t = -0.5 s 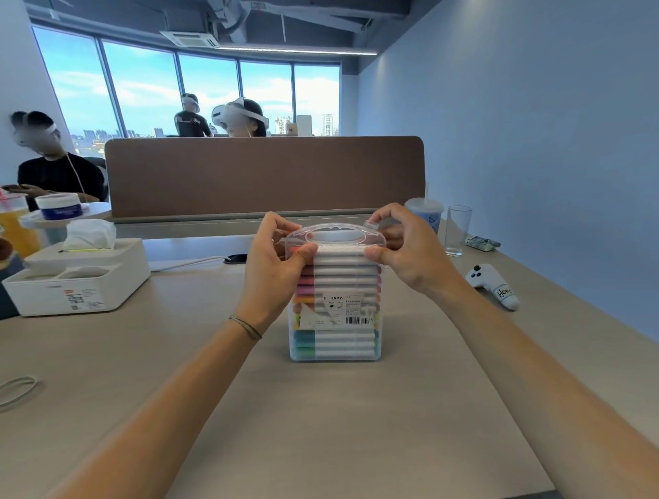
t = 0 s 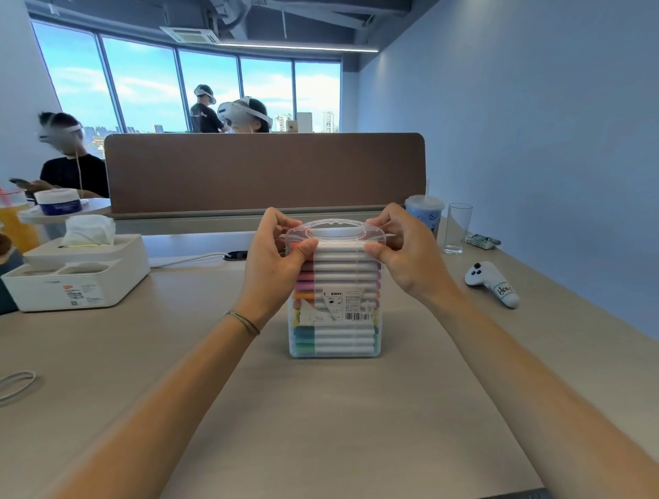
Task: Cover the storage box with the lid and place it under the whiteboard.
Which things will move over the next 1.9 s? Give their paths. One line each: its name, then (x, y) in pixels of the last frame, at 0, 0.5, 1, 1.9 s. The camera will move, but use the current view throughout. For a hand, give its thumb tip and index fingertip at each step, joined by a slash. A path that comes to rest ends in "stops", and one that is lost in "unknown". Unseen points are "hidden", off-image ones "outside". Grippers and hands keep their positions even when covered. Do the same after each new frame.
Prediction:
clear plastic box of colored markers: (335, 290) (333, 293) (398, 235) outside
left hand: (315, 238)/(297, 230) (319, 273)/(301, 224) (357, 268)/(332, 249) outside
right hand: (363, 243)/(371, 232) (338, 265)/(331, 228) (439, 236)/(477, 223) outside

